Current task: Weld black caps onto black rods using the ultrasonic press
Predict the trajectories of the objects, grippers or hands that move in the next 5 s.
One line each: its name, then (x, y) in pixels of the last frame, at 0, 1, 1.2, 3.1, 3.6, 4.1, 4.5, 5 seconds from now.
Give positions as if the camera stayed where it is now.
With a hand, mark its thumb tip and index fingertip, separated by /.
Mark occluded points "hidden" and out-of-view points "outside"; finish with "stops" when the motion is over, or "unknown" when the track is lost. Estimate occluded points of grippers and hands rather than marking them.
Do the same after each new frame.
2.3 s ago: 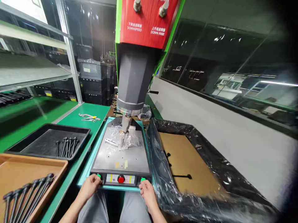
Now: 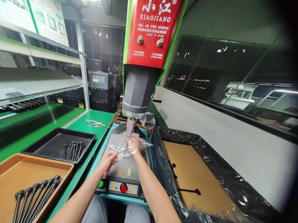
black plastic rod: (131, 142) (116, 178) (102, 171) hidden hidden hidden hidden hidden
black plastic rod: hidden hidden hidden hidden hidden (151, 183) (125, 197) (124, 191)
small black cap: hidden hidden hidden hidden hidden (95, 181) (119, 176) (119, 175)
left hand: (118, 153)/(116, 155) (113, 186)/(113, 184) (103, 184)/(103, 185) unknown
right hand: (128, 139)/(128, 137) (117, 170)/(117, 167) (111, 164)/(111, 160) unknown

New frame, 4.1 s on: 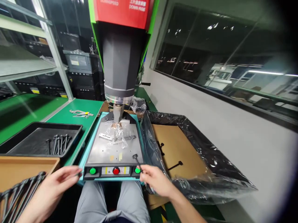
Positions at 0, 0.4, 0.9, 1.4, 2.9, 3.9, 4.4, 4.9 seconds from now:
black plastic rod: (139, 165) (113, 184) (112, 178) (113, 181) hidden hidden hidden hidden
small black cap: (79, 174) (106, 165) (107, 163) (109, 163) hidden hidden hidden hidden
left hand: (86, 175)/(86, 166) (105, 169)/(105, 164) (105, 164)/(107, 161) (108, 167)/(109, 161) (113, 143)/(113, 142) (110, 140)/(108, 141) (110, 141)/(108, 141) (110, 143)/(108, 143)
right hand: (142, 174)/(139, 173) (111, 189)/(108, 192) (113, 183)/(108, 176) (111, 184)/(107, 183) unknown

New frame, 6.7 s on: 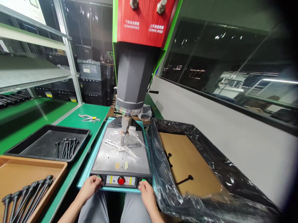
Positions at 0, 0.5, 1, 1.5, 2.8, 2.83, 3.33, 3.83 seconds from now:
clear plastic film: (125, 141) (125, 141) (125, 141) (122, 145) (121, 145) (121, 146) (127, 145) (127, 145)
right hand: (141, 181)/(139, 186) (134, 192)/(134, 198) (139, 173)/(139, 170) (142, 159)/(141, 160) (123, 144)/(123, 145) (122, 146)/(123, 148) (107, 177)/(108, 178) (123, 165)/(125, 155)

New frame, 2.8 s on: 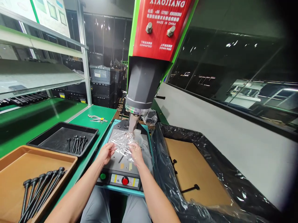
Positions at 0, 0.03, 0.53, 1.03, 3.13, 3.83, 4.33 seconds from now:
clear plastic film: (128, 145) (128, 146) (134, 145) stops
black plastic rod: hidden hidden hidden hidden (191, 178) (130, 181) (136, 195)
small black cap: hidden hidden hidden hidden (54, 189) (126, 174) (127, 177)
left hand: (114, 144)/(113, 144) (114, 144)/(113, 144) (105, 151)/(104, 152) (89, 153)/(86, 156) (53, 187)/(57, 184) (125, 177)/(123, 172) (125, 179)/(124, 174)
right hand: (129, 144)/(129, 146) (129, 146)/(128, 149) (113, 173)/(114, 175) (130, 162)/(131, 155) (185, 174)/(187, 175) (128, 179)/(128, 191) (130, 178)/(124, 189)

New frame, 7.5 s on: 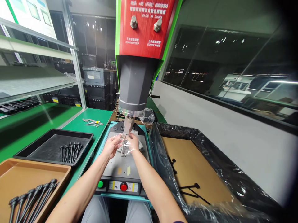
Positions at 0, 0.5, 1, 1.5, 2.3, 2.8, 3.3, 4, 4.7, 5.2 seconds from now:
black plastic rod: hidden hidden hidden hidden hidden hidden hidden hidden (129, 139) (127, 167)
left hand: (121, 137)/(121, 135) (123, 140)/(122, 142) (121, 141)/(121, 143) (121, 143)/(120, 144) (104, 183)/(101, 191) (106, 185)/(101, 193) (114, 161)/(112, 160) (124, 151)/(122, 152) (123, 143)/(121, 144) (123, 148)/(121, 148)

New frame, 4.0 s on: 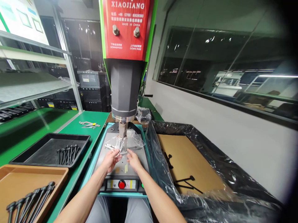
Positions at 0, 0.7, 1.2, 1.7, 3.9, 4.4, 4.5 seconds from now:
black plastic rod: hidden (125, 138) (123, 165) (117, 172) hidden hidden hidden
left hand: (120, 149)/(118, 151) (119, 142)/(117, 143) (119, 147)/(117, 148) (113, 177)/(112, 173) unknown
right hand: (128, 154)/(126, 149) (122, 136)/(122, 134) (121, 162)/(122, 161) (114, 167)/(117, 167) unknown

